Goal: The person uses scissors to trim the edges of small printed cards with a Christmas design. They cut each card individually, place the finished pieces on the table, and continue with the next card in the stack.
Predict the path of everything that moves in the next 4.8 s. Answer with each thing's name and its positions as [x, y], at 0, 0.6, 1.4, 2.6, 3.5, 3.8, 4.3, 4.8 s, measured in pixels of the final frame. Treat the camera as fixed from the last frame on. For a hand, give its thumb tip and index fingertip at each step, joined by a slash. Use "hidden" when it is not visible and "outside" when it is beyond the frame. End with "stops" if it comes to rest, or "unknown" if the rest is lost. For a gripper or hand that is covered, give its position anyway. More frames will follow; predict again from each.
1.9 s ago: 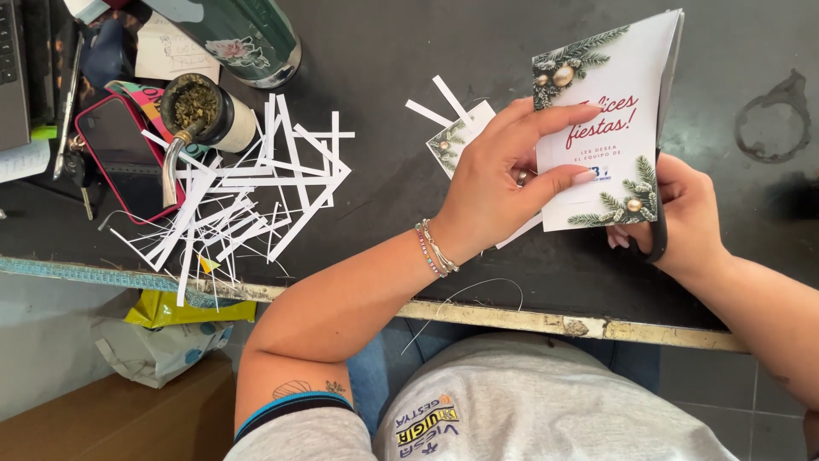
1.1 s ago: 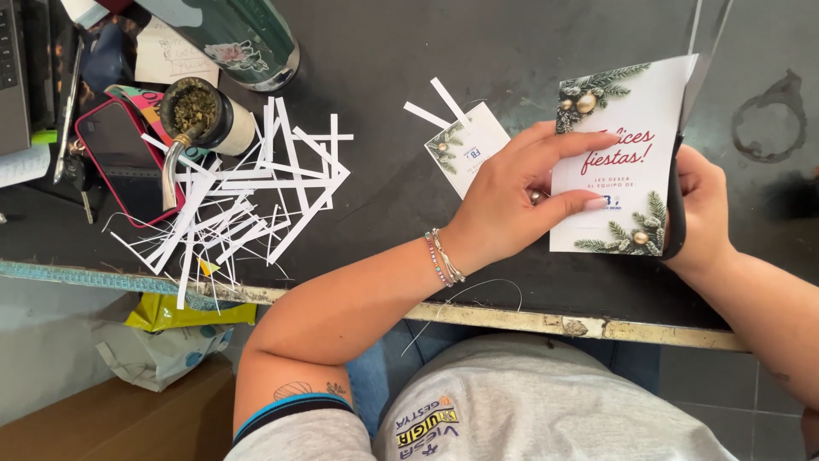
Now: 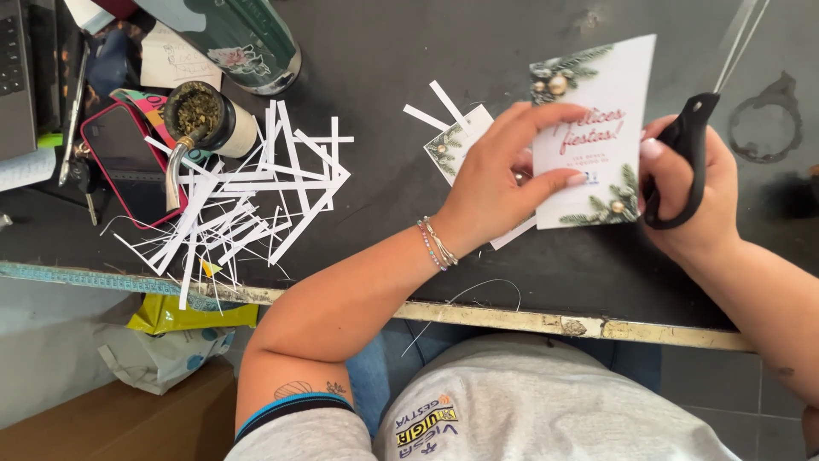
black-handled scissors: [699, 113] [690, 115] [673, 117] [683, 105] [684, 101] [681, 101] [682, 103] [666, 116]
Christmas greeting card: [590, 134] [578, 112] [576, 115] [528, 54] outside outside outside outside
Christmas greeting card: [466, 154] [466, 154] [466, 154] [466, 154] [466, 154] [466, 154] [466, 154] [523, 185]
left hand: [575, 173]/[581, 115] [537, 117]/[510, 54] [526, 104]/[513, 80] [507, 96]/[486, 64] outside outside outside [485, 185]/[442, 97]
right hand: [647, 144]/[647, 145] [608, 168]/[641, 144] [598, 170]/[627, 149] [617, 149]/[637, 137] [626, 147]/[639, 132] [625, 147]/[638, 133] [624, 150]/[638, 140] [612, 163]/[629, 153]

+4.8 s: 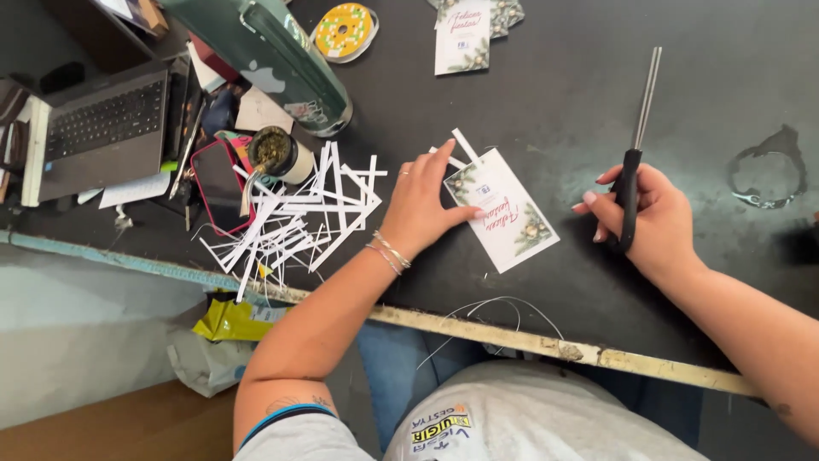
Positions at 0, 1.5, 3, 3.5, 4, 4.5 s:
black-handled scissors: [632, 160] [682, 136] [564, 219] stops
Christmas greeting card: [500, 210] [563, 137] [480, 183] stops
left hand: [484, 214]/[451, 142] [524, 150]/[516, 129] [538, 190]/[546, 204] [538, 193]/[545, 206] [539, 196]/[544, 207] [543, 198]/[546, 207]
right hand: [588, 199]/[603, 190] [617, 172]/[642, 154] [540, 261]/[545, 257] [538, 260]/[543, 258] [537, 257]/[543, 258] [535, 254]/[540, 254]

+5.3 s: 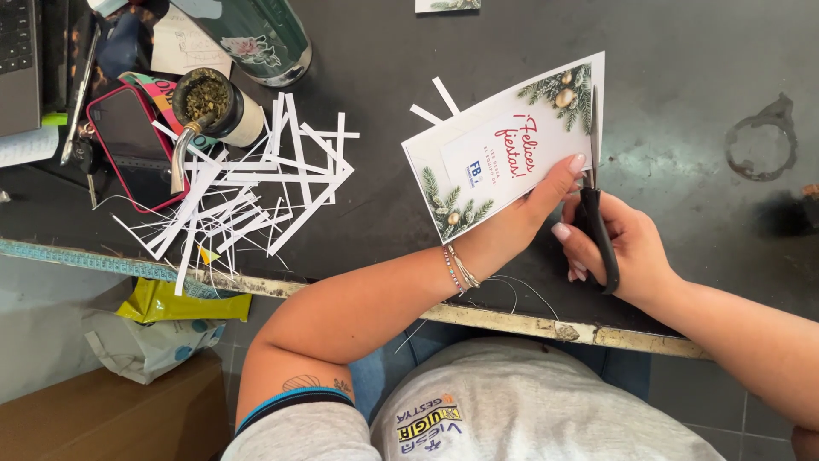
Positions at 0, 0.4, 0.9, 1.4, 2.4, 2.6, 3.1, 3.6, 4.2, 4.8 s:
black-handled scissors: [591, 192] [592, 192] [599, 190] [601, 191] [605, 191] [603, 191] [621, 173] [722, 129] [603, 176] [602, 178]
Christmas greeting card: [504, 149] [505, 148] [510, 152] [513, 157] [518, 161] [517, 161] [506, 145] [558, 126] [541, 61] [539, 62]
left hand: [592, 155]/[582, 155] [589, 162]/[580, 171] [590, 168]/[578, 213] [588, 170]/[583, 202] [591, 178]/[578, 211] [590, 177]/[584, 202] [578, 170]/[582, 206] [573, 194]/[585, 160] [539, 122]/[475, 44] [541, 122]/[479, 50]
right hand: [560, 229]/[563, 229] [558, 229]/[564, 228] [564, 228]/[580, 230] [565, 226]/[579, 228] [569, 223]/[584, 229] [567, 222]/[585, 229] [577, 209]/[591, 204] [633, 171]/[661, 152] [578, 227]/[582, 209] [577, 225]/[579, 212]

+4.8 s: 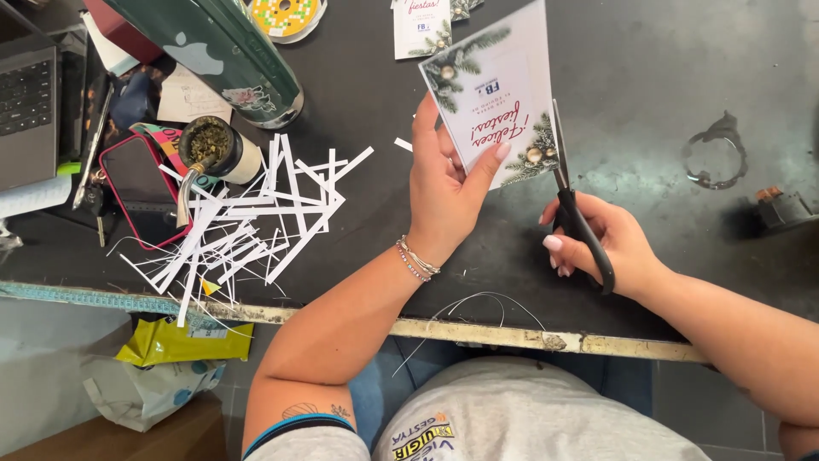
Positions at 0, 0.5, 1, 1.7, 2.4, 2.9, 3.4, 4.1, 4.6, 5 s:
black-handled scissors: [566, 196] [566, 197] [565, 195] [566, 194] [594, 190] [593, 190] [594, 202] [611, 188] [616, 178] [619, 175]
Christmas greeting card: [494, 100] [496, 100] [495, 98] [493, 96] [535, 123] [533, 126] [535, 124] [561, 154] [568, 161] [570, 163]
left hand: [501, 150]/[443, 92] [501, 149]/[448, 87] [500, 151]/[450, 88] [503, 151]/[453, 81] [535, 181]/[511, 107] [533, 184]/[512, 110] [536, 183]/[518, 116] [554, 209]/[543, 138] [560, 214]/[550, 142] [558, 215]/[548, 147]
right hand: [547, 240]/[549, 228] [545, 234]/[551, 232] [543, 230]/[556, 236] [540, 231]/[556, 236] [559, 222]/[570, 224] [559, 221]/[569, 223] [554, 219]/[564, 219] [567, 222]/[582, 218] [568, 219]/[585, 210] [568, 215]/[582, 200]

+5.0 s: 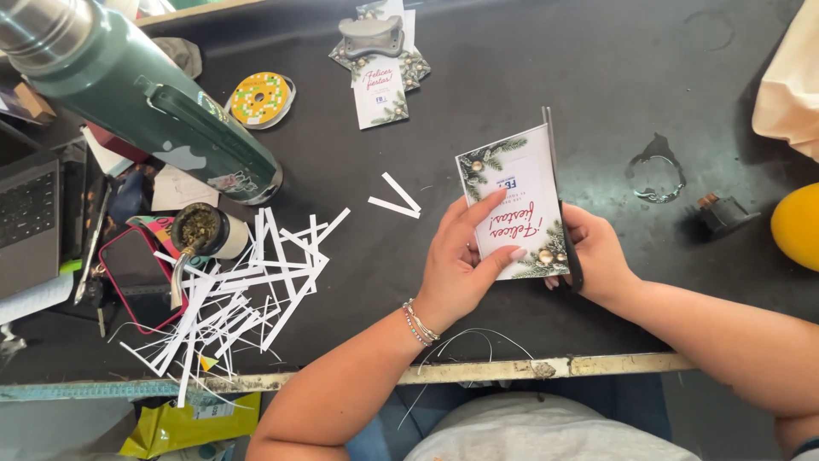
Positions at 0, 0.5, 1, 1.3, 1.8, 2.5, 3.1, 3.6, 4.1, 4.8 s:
black-handled scissors: [562, 209] [558, 197] [620, 142] [626, 136] [614, 138] [579, 157] [568, 178] [604, 139] [599, 147] [562, 181]
Christmas greeting card: [514, 205] [511, 202] [482, 190] [443, 170] [455, 175] [505, 237] [482, 222] [502, 169] [493, 176] [479, 218]
left hand: [514, 252]/[493, 194] [511, 248]/[488, 191] [489, 223]/[466, 177] [424, 181]/[430, 154] [430, 181]/[444, 157] [494, 243]/[500, 228] [524, 248]/[501, 175] [452, 205]/[417, 136] [507, 243]/[501, 224] [521, 238]/[508, 254]
right hand: [526, 249]/[535, 235] [533, 232]/[540, 226] [600, 137]/[586, 153] [611, 125]/[591, 145] [601, 130]/[579, 151] [540, 216]/[550, 180] [528, 234]/[540, 200] [554, 195]/[573, 163] [547, 203]/[566, 172] [527, 236]/[542, 201]

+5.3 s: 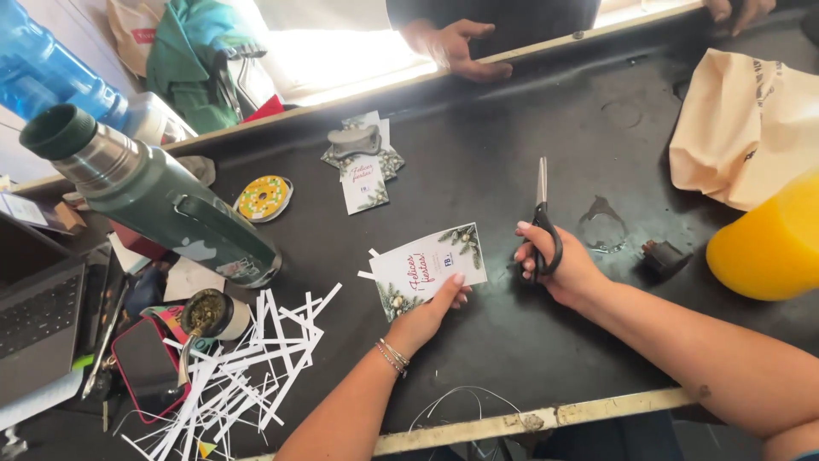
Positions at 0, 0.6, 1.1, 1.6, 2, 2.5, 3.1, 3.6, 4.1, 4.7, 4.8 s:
black-handled scissors: [541, 215] [603, 185] [598, 184] [578, 189] [492, 271] [479, 290] stops
Christmas greeting card: [427, 270] [422, 266] [418, 265] [414, 262] [387, 258] [400, 268] stops
left hand: [460, 280]/[466, 295] [454, 278]/[463, 292] [451, 276]/[460, 290] [444, 272]/[454, 289] [421, 261]/[438, 280] [433, 272]/[444, 281] [438, 277]/[449, 285] [441, 277]/[452, 287] [442, 281]/[451, 291] stops
right hand: [518, 223]/[515, 231] [602, 165]/[579, 183] [590, 171]/[570, 190] [565, 183]/[551, 201] [492, 302]/[485, 299] [479, 326]/[473, 318] [478, 322]/[472, 315] [477, 319]/[474, 319] [476, 316]/[477, 321] stops

